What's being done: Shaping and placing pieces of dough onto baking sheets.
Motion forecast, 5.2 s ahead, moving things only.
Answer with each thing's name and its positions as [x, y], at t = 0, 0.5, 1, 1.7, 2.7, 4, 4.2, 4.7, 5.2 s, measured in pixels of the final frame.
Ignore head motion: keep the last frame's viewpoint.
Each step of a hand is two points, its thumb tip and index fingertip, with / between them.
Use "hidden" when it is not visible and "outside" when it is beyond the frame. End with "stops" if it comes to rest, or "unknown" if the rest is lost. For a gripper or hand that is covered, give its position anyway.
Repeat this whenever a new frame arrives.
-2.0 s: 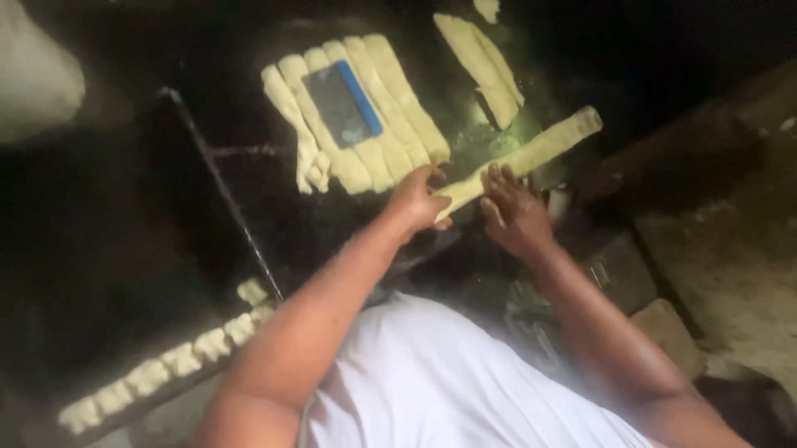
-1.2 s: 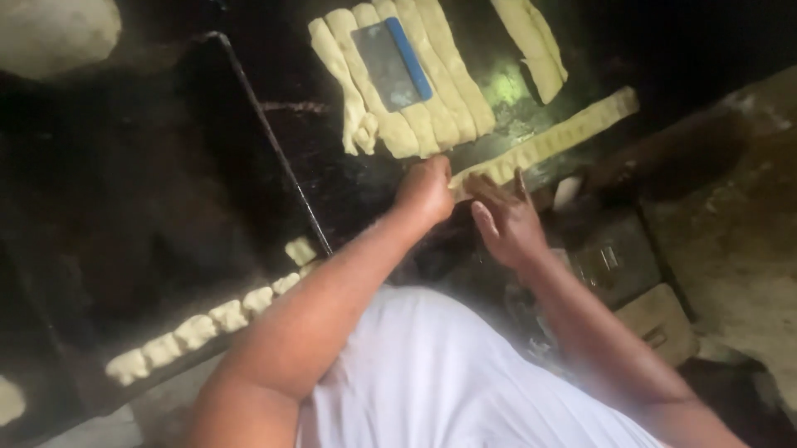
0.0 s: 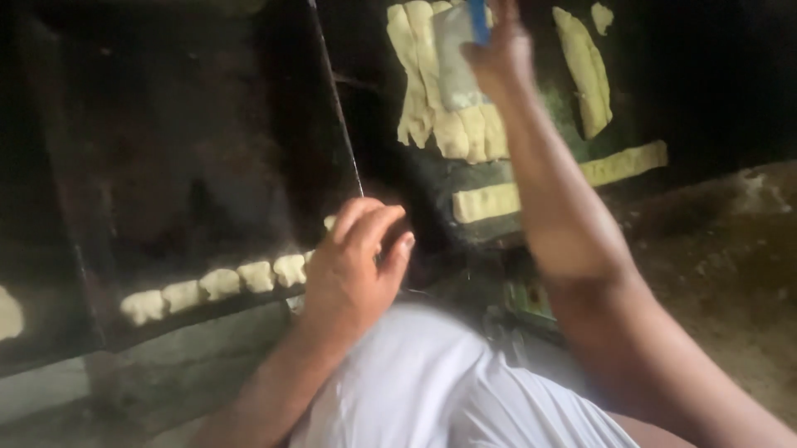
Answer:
metal dough scraper with blue handle: [461, 52] [525, 205] [603, 198] [725, 173] [469, 109] stops
small square dough piece: hidden hidden hidden hidden [474, 232] [482, 225] [482, 229] [423, 232] [379, 245]
left hand: [411, 238]/[400, 210] [431, 231]/[425, 213] [445, 230]/[442, 216] [476, 231]/[472, 215] [466, 241]/[450, 219] [488, 239]/[480, 232] [489, 243]/[475, 229] [425, 245]/[427, 225] [389, 252]/[382, 225]
right hand: [472, 54]/outside [518, 200]/[539, 160] [593, 193]/[606, 170] [726, 171]/[727, 168] [488, 226]/[478, 204] [479, 210]/[466, 194] [494, 218]/[482, 209] [441, 257]/[455, 253] [438, 151]/[425, 134]

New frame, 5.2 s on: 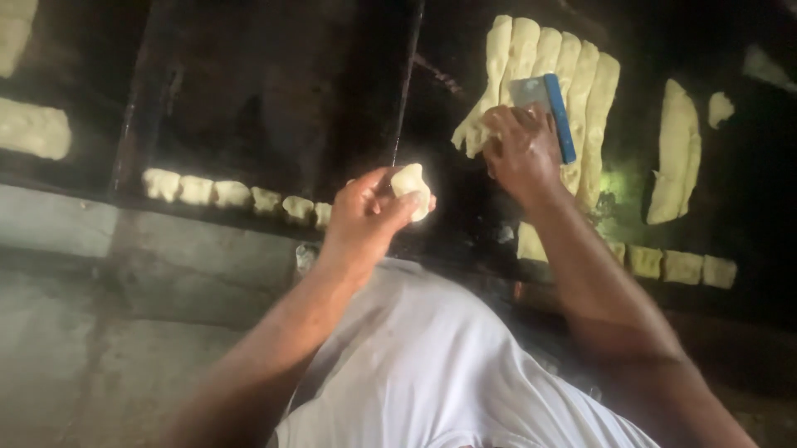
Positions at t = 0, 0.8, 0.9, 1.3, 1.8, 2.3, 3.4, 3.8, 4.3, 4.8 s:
small square dough piece: [410, 189] [468, 187] [474, 183] [493, 194] [407, 214] [346, 163] [344, 156] [364, 161] [400, 170] [406, 142]
left hand: [418, 197]/[420, 174] [472, 185]/[470, 172] [475, 188]/[478, 173] [489, 202]/[492, 192] [396, 212]/[379, 153] [324, 165]/[330, 158] [341, 179]/[340, 175] [355, 157]/[354, 147] [403, 165]/[407, 157] [504, 244]/[500, 209]
right hand: [495, 143]/[491, 122] [503, 279]/[498, 275] [505, 244]/[497, 229] [496, 232]/[506, 216] [423, 218]/[414, 197] [406, 142]/[394, 143] [499, 230]/[495, 213] [533, 227]/[527, 216] [582, 239]/[582, 224] [531, 247]/[540, 234]

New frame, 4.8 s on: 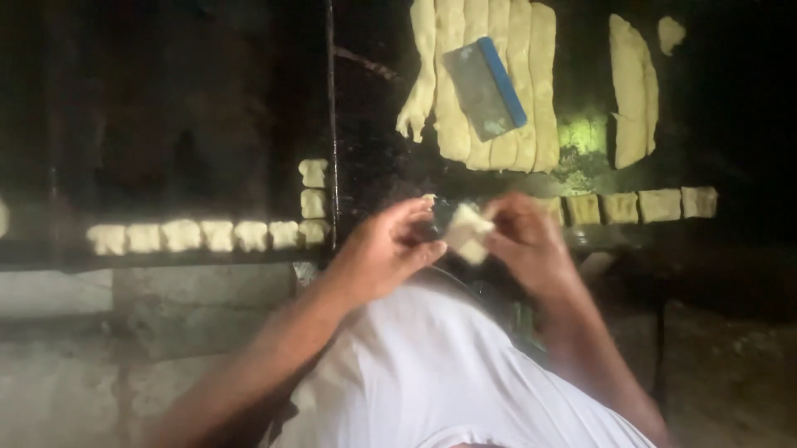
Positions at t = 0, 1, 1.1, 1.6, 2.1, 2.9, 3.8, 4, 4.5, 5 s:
small square dough piece: [468, 233] [426, 219] [426, 216] [448, 215] [413, 222] [408, 211] [261, 209] [268, 169] [290, 162] [304, 157]
left hand: [435, 244]/[427, 209] [416, 215]/[415, 211] [409, 202]/[423, 191] [435, 210]/[437, 207] [408, 233]/[391, 241] [421, 221]/[422, 202] [278, 218]/[236, 165] [232, 193]/[205, 157] [296, 160]/[306, 143] [303, 152]/[307, 135]
right hand: [477, 236]/[485, 219] [432, 202]/[431, 187] [437, 205]/[440, 191] [447, 208]/[449, 202] [449, 205]/[456, 198] [428, 204]/[433, 197] [314, 193]/[315, 181] [301, 155]/[292, 147] [413, 176]/[404, 154] [578, 201]/[574, 188]

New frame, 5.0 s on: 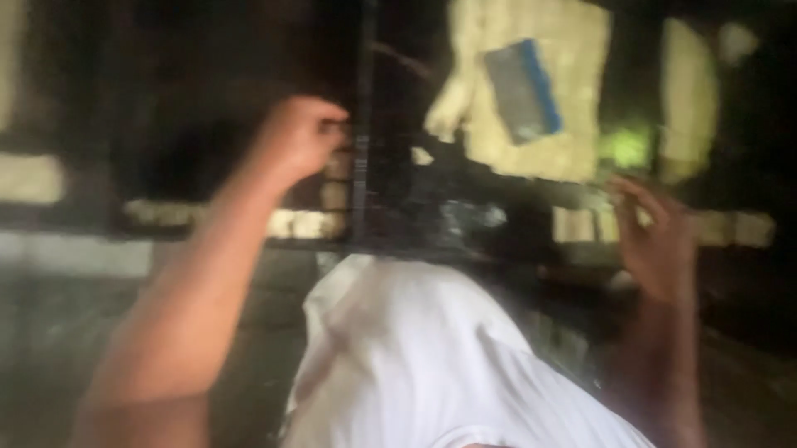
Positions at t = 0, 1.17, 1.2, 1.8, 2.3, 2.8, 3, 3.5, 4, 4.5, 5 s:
small square dough piece: [339, 134] [349, 114] stops
small square dough piece: [573, 225] [318, 177] [315, 176] [399, 182] [463, 188] [499, 189] [492, 187] [424, 175] [323, 92] [357, 91] [354, 94]
left hand: [336, 130]/[341, 114] [336, 185]/[334, 155] [329, 184]/[328, 154] [425, 201]/[417, 186] [458, 182]/[471, 172] [487, 199]/[469, 192] [492, 202]/[489, 172] [422, 180]/[425, 159] [303, 152]/[274, 107] [351, 83]/[363, 63] [354, 94]/[361, 76]
right hand: [622, 192]/[617, 178] [479, 118]/[465, 107] [479, 117]/[464, 106] [425, 173]/[418, 134] [466, 215]/[473, 193] [508, 192]/[503, 178] [492, 172]/[505, 159] [455, 187]/[457, 192] [335, 78]/[337, 70] [441, 92]/[427, 70] [637, 185]/[632, 169]

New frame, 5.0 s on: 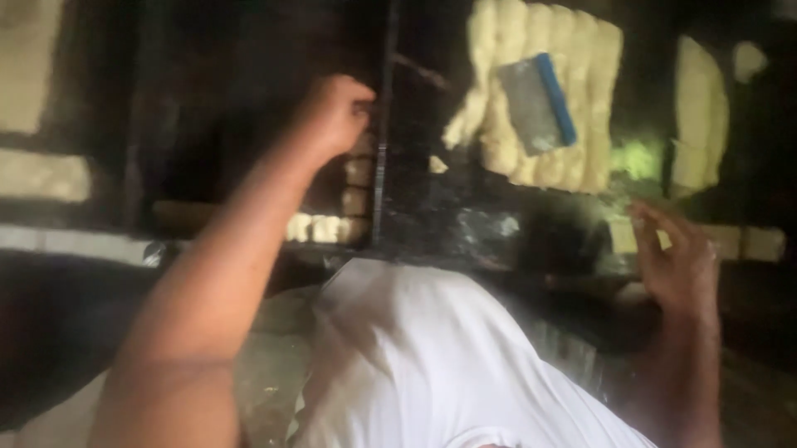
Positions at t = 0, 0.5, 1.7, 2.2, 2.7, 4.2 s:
small square dough piece: [364, 112] [343, 86] stops
small square dough piece: [623, 236] [640, 221] [421, 170] [436, 164] [475, 183] [344, 73]
left hand: [363, 111]/[371, 94] [457, 163]/[455, 144] [412, 180]/[423, 158] [436, 171]/[452, 157] [474, 198]/[469, 194] [309, 113]/[293, 87]
right hand: [638, 218]/[634, 202] [644, 231]/[649, 225] [456, 177]/[446, 161] [441, 196]/[456, 164] [487, 162]/[486, 138] [361, 59]/[356, 48]

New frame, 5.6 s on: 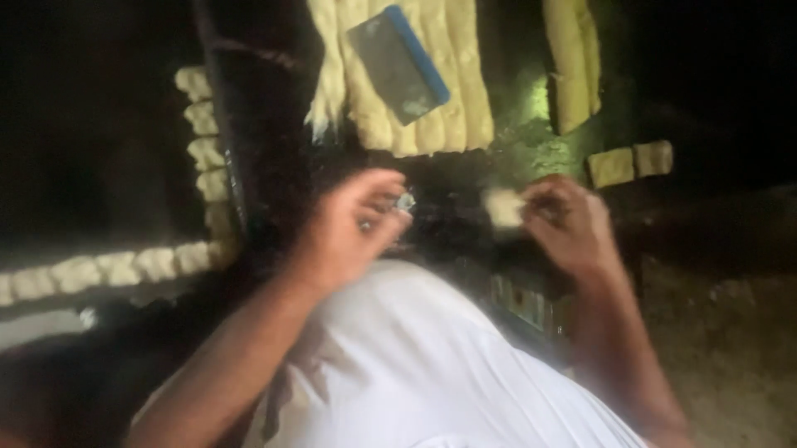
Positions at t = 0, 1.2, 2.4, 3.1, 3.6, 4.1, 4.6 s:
small square dough piece: [504, 208] [368, 207] [325, 169] [317, 173] [289, 177] [224, 74] hidden
left hand: [403, 215]/[402, 179] [363, 215]/[352, 205] [325, 178]/[328, 147] [312, 165]/[315, 149] [292, 180]/[290, 172] [190, 140]/[160, 107] [235, 53]/[242, 39]
right hand: [529, 211]/[529, 195] [377, 181]/[379, 167] [361, 200]/[341, 171] [354, 209]/[331, 159] [296, 178]/[271, 160] [226, 53]/[234, 52] [384, 179]/[366, 174]

